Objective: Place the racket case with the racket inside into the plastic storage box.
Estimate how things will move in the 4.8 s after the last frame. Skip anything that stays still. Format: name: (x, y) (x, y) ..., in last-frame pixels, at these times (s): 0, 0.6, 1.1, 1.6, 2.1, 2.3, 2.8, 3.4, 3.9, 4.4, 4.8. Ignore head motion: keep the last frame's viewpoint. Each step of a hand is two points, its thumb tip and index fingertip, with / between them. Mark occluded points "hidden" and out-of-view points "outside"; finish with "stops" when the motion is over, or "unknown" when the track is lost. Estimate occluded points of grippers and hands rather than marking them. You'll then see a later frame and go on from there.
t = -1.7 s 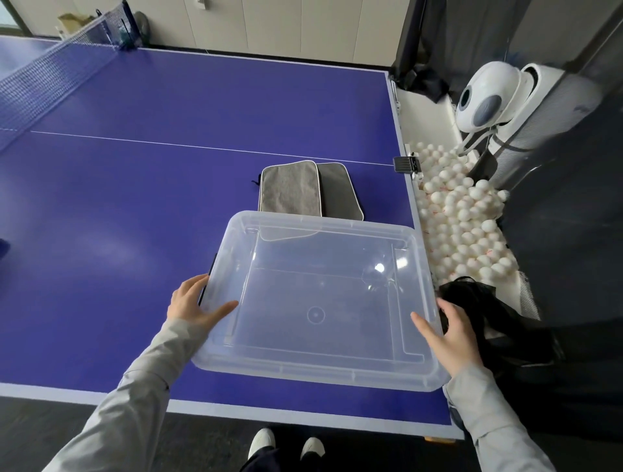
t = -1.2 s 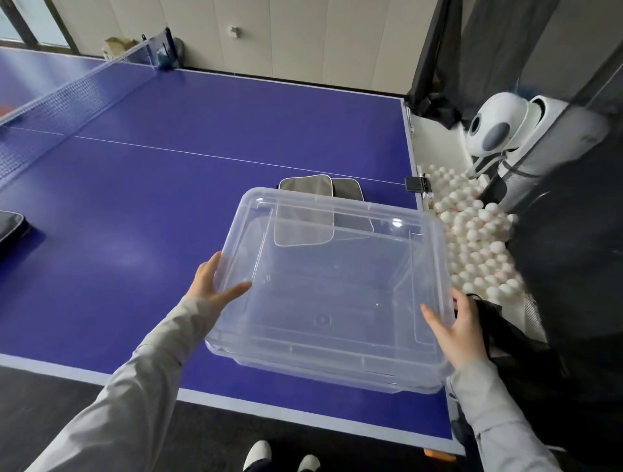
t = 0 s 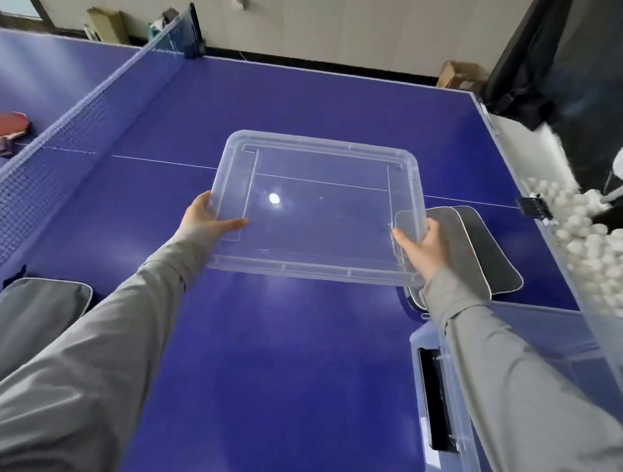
clear plastic box lid: (319, 204) (302, 230) stops
gray racket case with white piping: (37, 316) (37, 316) (37, 316) (37, 316) (37, 316) (37, 316) (30, 351) (29, 351) (44, 325) (124, 307) (268, 420)
left hand: (247, 221)/(225, 196) (252, 241)/(236, 230) (252, 243)/(234, 231) (230, 295)/(205, 271) (82, 372)/(32, 348) outside outside outside (6, 322)/(12, 312) (96, 331)/(115, 319) (202, 418)/(199, 403)
right hand: (393, 228)/(422, 218) (356, 252)/(377, 246) (354, 256)/(376, 248) (342, 288)/(364, 274) (272, 342)/(299, 316) (218, 350)/(248, 321) (35, 362)/(88, 333) (31, 355)/(77, 332) (54, 324)/(102, 296) (136, 369)/(179, 357) outside

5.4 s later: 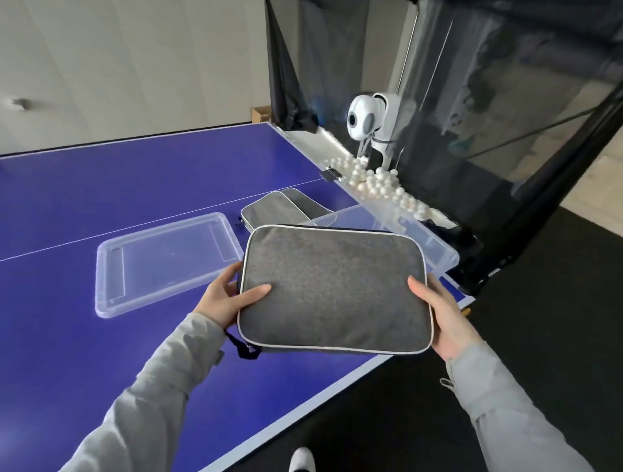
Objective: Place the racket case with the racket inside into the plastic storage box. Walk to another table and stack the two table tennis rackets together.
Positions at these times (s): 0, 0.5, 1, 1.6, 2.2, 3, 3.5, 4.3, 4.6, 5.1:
gray racket case with white piping: (335, 289) (376, 232) (372, 248) (360, 280) (361, 280) (365, 275) (365, 275) hidden hidden hidden
left hand: (272, 293)/(260, 262) (337, 246)/(317, 228) (345, 266)/(315, 256) (342, 296)/(312, 293) (339, 302)/(306, 298) (330, 237)/(299, 218) (267, 321)/(221, 325) outside outside outside
right hand: (408, 278)/(401, 267) (422, 206)/(422, 206) (398, 227)/(396, 227) (381, 277)/(384, 266) (381, 277)/(386, 265) (353, 229)/(349, 207) (284, 286)/(266, 261) outside outside outside

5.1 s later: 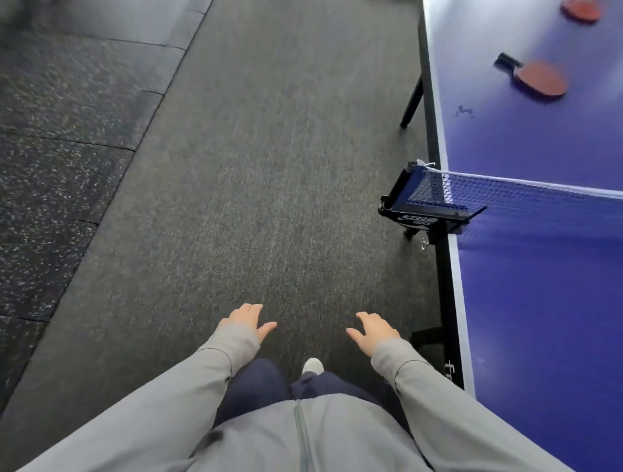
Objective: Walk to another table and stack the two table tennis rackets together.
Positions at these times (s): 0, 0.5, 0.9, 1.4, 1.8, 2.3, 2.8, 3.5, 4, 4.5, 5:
red racket with black and gray handle: (536, 78) (536, 78) (536, 78) (536, 78) (536, 78) (536, 78) (536, 78) (573, 82) (610, 87) (605, 81) (529, 93)
red racket with red and black handle: outside outside outside outside outside outside outside outside outside outside (578, 104)
left hand: (274, 319)/(259, 302) (232, 219)/(222, 213) (228, 168)/(219, 170) (305, 97)/(298, 100) (362, 75)/(360, 77) (456, 54)/(461, 57) (505, 63)/(516, 52) (545, 71)/(545, 63) (584, 85)/(583, 79) (581, 81)/(578, 75) (505, 88)/(505, 81)
right hand: (347, 327)/(357, 313) (306, 232)/(317, 230) (299, 169)/(310, 172) (361, 115)/(369, 125) (396, 99)/(403, 112) (456, 87)/(461, 101) (520, 107)/(524, 121) (611, 130)/(621, 143) outside outside (538, 106)/(540, 112)

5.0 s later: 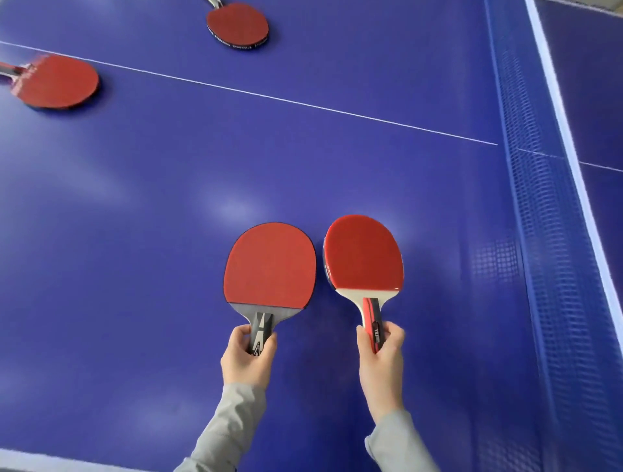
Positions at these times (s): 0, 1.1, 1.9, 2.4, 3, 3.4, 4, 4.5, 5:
red racket with black and gray handle: (270, 272) (258, 298) (263, 298) (391, 451) outside outside outside outside outside
red racket with red and black handle: (364, 261) (286, 292) (285, 298) (411, 453) outside outside outside outside outside
left hand: (272, 334)/(261, 335) (256, 355)/(267, 355) (270, 366)/(257, 371) outside outside outside outside outside outside
right hand: (360, 327)/(373, 327) (262, 355)/(281, 359) (338, 446)/(367, 421) outside outside outside outside outside outside

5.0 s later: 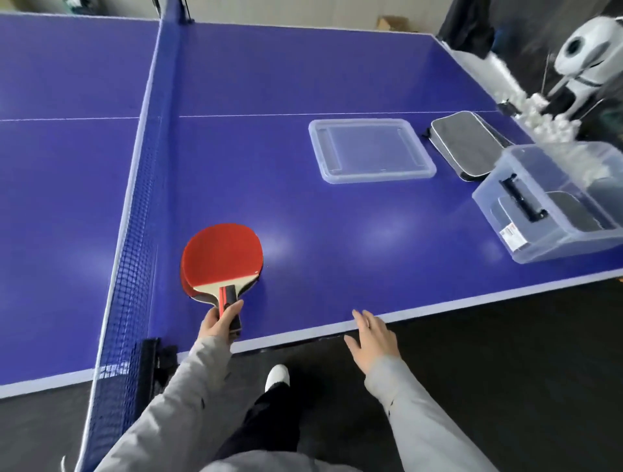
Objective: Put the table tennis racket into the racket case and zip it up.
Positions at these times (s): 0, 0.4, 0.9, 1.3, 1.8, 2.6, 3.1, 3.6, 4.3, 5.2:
red racket with black and gray handle: (213, 268) (201, 244) (198, 246) (200, 248) stops
red racket with red and black handle: (223, 261) (210, 235) (206, 236) (206, 238) (208, 239) stops
left hand: (240, 303)/(233, 312) (222, 271)/(218, 279) (220, 274)/(208, 278) (216, 277)/(207, 283) (222, 286)/(197, 285) (328, 262)/(317, 233) (451, 259)/(436, 226) (536, 228)/(514, 197) (529, 153)/(504, 140) (515, 147)/(501, 156)
right hand: (347, 332)/(355, 307) (317, 272)/(324, 251) (307, 268)/(315, 245) (307, 269)/(315, 245) (308, 270)/(315, 245) (381, 263)/(391, 243) (517, 292)/(531, 271) (616, 276)/outside (600, 180)/(606, 163) (489, 138)/(493, 140)

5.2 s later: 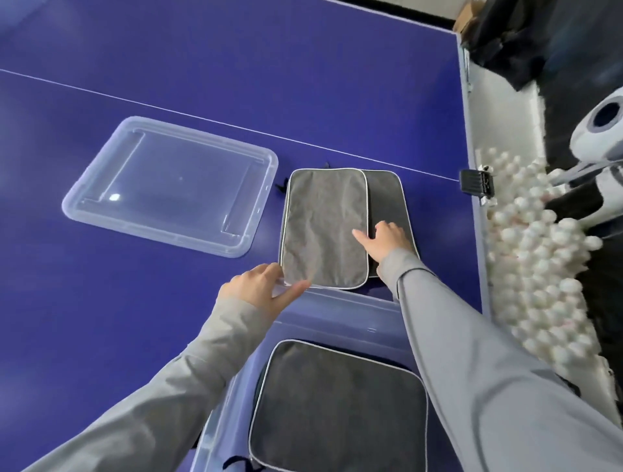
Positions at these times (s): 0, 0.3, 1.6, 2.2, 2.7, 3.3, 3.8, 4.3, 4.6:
gray racket case with white piping: (325, 227) (322, 224) outside outside outside outside outside outside outside
left hand: (306, 279)/(276, 285) (304, 281)/(276, 285) outside outside outside outside outside outside outside
right hand: (354, 230)/(377, 233) (342, 227)/(366, 222) outside outside outside outside outside outside outside

